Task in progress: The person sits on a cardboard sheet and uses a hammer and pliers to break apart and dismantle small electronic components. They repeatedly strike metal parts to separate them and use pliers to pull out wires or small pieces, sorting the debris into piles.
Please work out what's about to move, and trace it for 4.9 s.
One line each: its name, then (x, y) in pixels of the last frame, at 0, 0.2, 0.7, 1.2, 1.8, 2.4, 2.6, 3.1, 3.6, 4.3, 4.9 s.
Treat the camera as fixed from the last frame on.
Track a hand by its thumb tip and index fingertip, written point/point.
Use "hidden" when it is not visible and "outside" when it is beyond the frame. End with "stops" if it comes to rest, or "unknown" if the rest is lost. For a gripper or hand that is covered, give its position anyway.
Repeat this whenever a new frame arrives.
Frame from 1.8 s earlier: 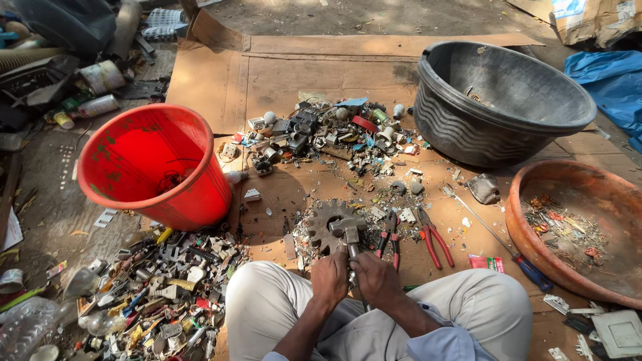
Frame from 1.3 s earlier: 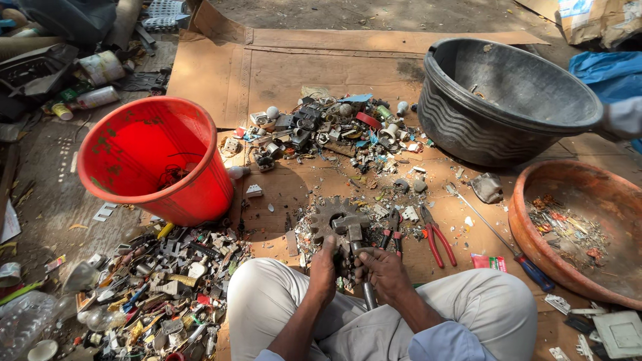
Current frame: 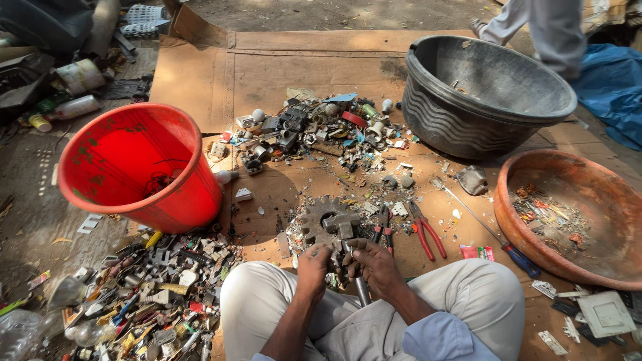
pliers with red and black handles: (383, 230) (383, 230) (383, 230) (383, 230) (383, 230) (383, 230) (383, 230) (385, 231) (390, 219) (319, 285) (319, 286)
small broken electrical component: (340, 257) (313, 249) hidden hidden hidden hidden hidden hidden hidden hidden hidden
left hand: (330, 247)/(333, 249) (308, 239)/(311, 241) (249, 234)/(245, 233) (245, 243)/(241, 244) (308, 227)/(313, 228) (311, 231)/(307, 232) (290, 225)/(282, 222) (280, 222)/(302, 227) (272, 224)/(300, 226) (275, 224)/(309, 231) (290, 225)/(316, 241)
right hand: (356, 252)/(349, 244) (392, 230)/(389, 218) (419, 201)/(415, 195) (365, 201)/(360, 198) (357, 198)/(358, 193) (348, 246)/(352, 235) (367, 249)/(372, 241) (373, 255)/(383, 250) (385, 243)/(387, 237) (345, 329)/(316, 298) (351, 327)/(317, 298)

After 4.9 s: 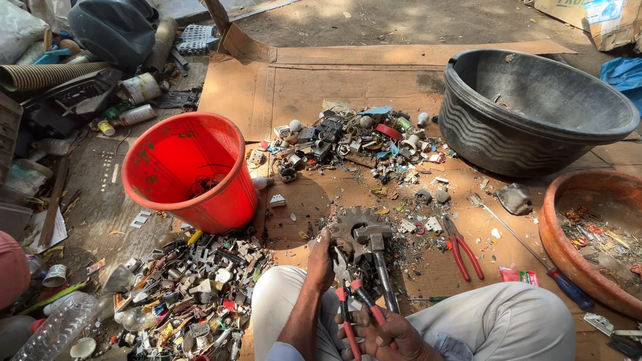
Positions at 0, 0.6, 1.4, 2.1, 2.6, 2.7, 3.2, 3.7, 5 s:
pliers with red and black handles: (351, 292) (355, 294) (354, 293) (367, 277) (347, 257) (376, 264) (415, 251) (401, 273) (401, 273)
small brass-colored metal component: (333, 246) (340, 245) (340, 251) (321, 243) (325, 249) (329, 242) (373, 257) (477, 164) hidden
left hand: (322, 231)/(346, 249) (336, 234)/(347, 248) (331, 233)/(346, 244) (297, 235)/(323, 232) (318, 238)/(325, 236) (316, 235)/(326, 231) (361, 250)/(372, 250) (330, 232)/(339, 235) (339, 228)/(341, 229)
right hand: (381, 337)/(347, 305) (366, 340)/(355, 329) (368, 327)/(363, 309) (378, 312)/(371, 298) (374, 282)/(359, 265) (394, 292)/(382, 275) (384, 263)/(387, 253) (488, 166)/(482, 163) (405, 187)/(402, 185)

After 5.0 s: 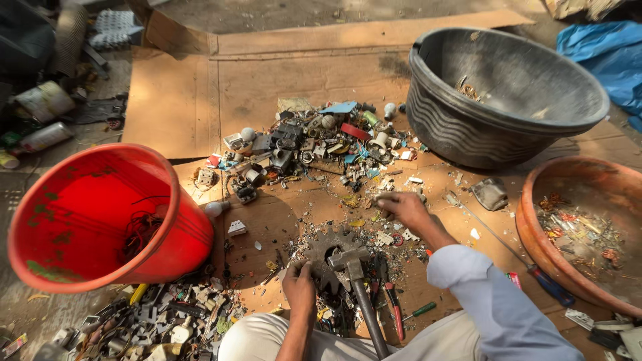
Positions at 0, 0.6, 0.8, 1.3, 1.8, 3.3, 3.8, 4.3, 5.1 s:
metal hammer: (361, 293) (361, 293) (360, 298) (357, 300) (342, 292) (365, 340) stops
small dark component with metal contacts: (304, 267) (311, 270) (309, 267) (311, 268) (313, 267) (335, 287) (339, 284) (334, 284) (341, 285)
left hand: (309, 262)/(312, 260) (308, 268)/(307, 263) (309, 269)/(307, 265) (314, 271)/(312, 260) (316, 269)/(310, 258) (330, 283)/(329, 277) (336, 291)/(339, 280) (327, 285)/(329, 276) (334, 288)/(337, 276)
right hand: (379, 204)/(376, 201) (363, 276)/(366, 267) (355, 285)/(361, 279) (349, 282)/(350, 287) (340, 287)/(346, 266) (344, 292)/(343, 275) (344, 288)/(340, 281) (376, 278)/(378, 267) (349, 291)/(345, 290)

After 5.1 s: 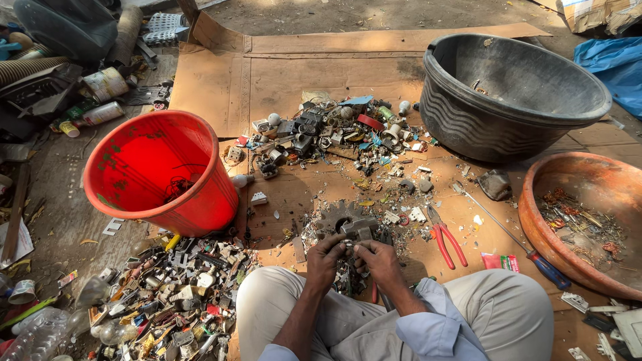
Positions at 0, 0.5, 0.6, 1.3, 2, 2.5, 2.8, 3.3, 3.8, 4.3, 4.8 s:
small dark component with metal contacts: (349, 244) (351, 241) (351, 241) (351, 246) (348, 246) (348, 244) (351, 244) (349, 245) (349, 249) (345, 253) (328, 242)
left hand: (343, 246)/(347, 237) (344, 247)/(346, 239) (343, 247)/(346, 239) (343, 244)/(349, 243) (341, 243)/(347, 243) (338, 241)/(348, 243) (339, 243)/(346, 243) (336, 239)/(345, 246) (336, 247)/(338, 229) (340, 251)/(341, 227) (326, 237)/(332, 233)
right hand: (356, 248)/(353, 249) (362, 246)/(361, 252) (362, 247)/(361, 252) (356, 249)/(358, 251) (352, 250)/(350, 251) (354, 249)/(352, 242) (359, 247)/(358, 240) (356, 247)/(354, 249) (356, 248)/(354, 241) (350, 252)/(348, 249) (372, 236)/(372, 237)

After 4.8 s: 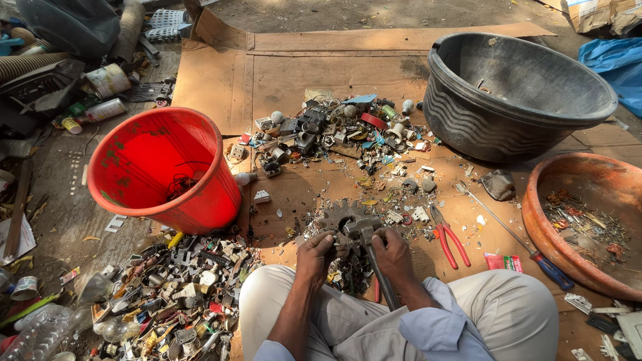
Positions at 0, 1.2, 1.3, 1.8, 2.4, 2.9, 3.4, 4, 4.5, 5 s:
small dark component with metal contacts: (330, 241) (347, 243) (349, 243) (348, 246) (310, 236) (311, 237) (328, 241) stops
small thin screwdriver: hidden hidden hidden hidden hidden (355, 263) (345, 251) (343, 252) (339, 258) (337, 251)
left hand: (328, 236)/(334, 232) (344, 243)/(344, 237) (346, 246)/(345, 236) (345, 246)/(345, 239) (307, 232)/(307, 225) (306, 230)/(309, 225) (321, 234)/(325, 226) (331, 238)/(334, 230) (319, 232)/(321, 224) (326, 236)/(328, 229)
right hand: (374, 235)/(375, 236) (352, 251)/(350, 243) (352, 252)/(350, 245) (353, 250)/(351, 246) (350, 290)/(350, 292) (356, 286)/(358, 273) (337, 260)/(332, 258) (338, 259)/(345, 275) (335, 267)/(333, 272) (336, 261)/(340, 274)

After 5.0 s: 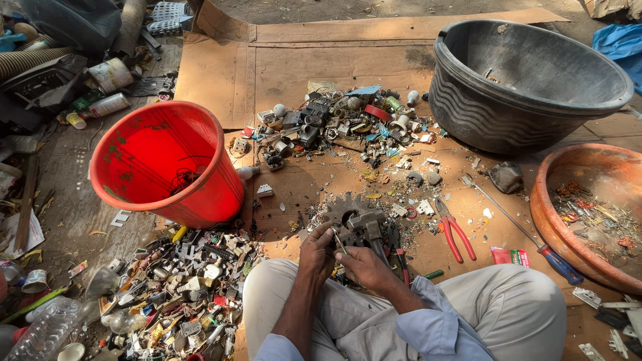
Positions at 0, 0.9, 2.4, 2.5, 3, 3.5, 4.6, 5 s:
small dark component with metal contacts: (333, 231) (329, 231) (341, 237) (341, 236) (345, 237) (343, 238) (345, 241) (356, 254)
small thin screwdriver: (340, 245) (341, 247) (355, 242) (354, 242) (359, 246) (356, 245) (355, 242) (367, 259)
left hand: (330, 230)/(331, 224) (328, 231)/(327, 223) (335, 240)/(341, 229) (337, 240)/(341, 230) (341, 242)/(346, 233) (342, 241)/(345, 232) (343, 244)/(347, 237) (355, 259)/(356, 255)
right hand: (339, 255)/(343, 268) (339, 259)/(342, 265) (354, 253)/(349, 237) (355, 254)/(349, 237) (359, 255)/(351, 249) (355, 254)/(348, 257) (367, 253)/(355, 239) (376, 262)/(366, 258)

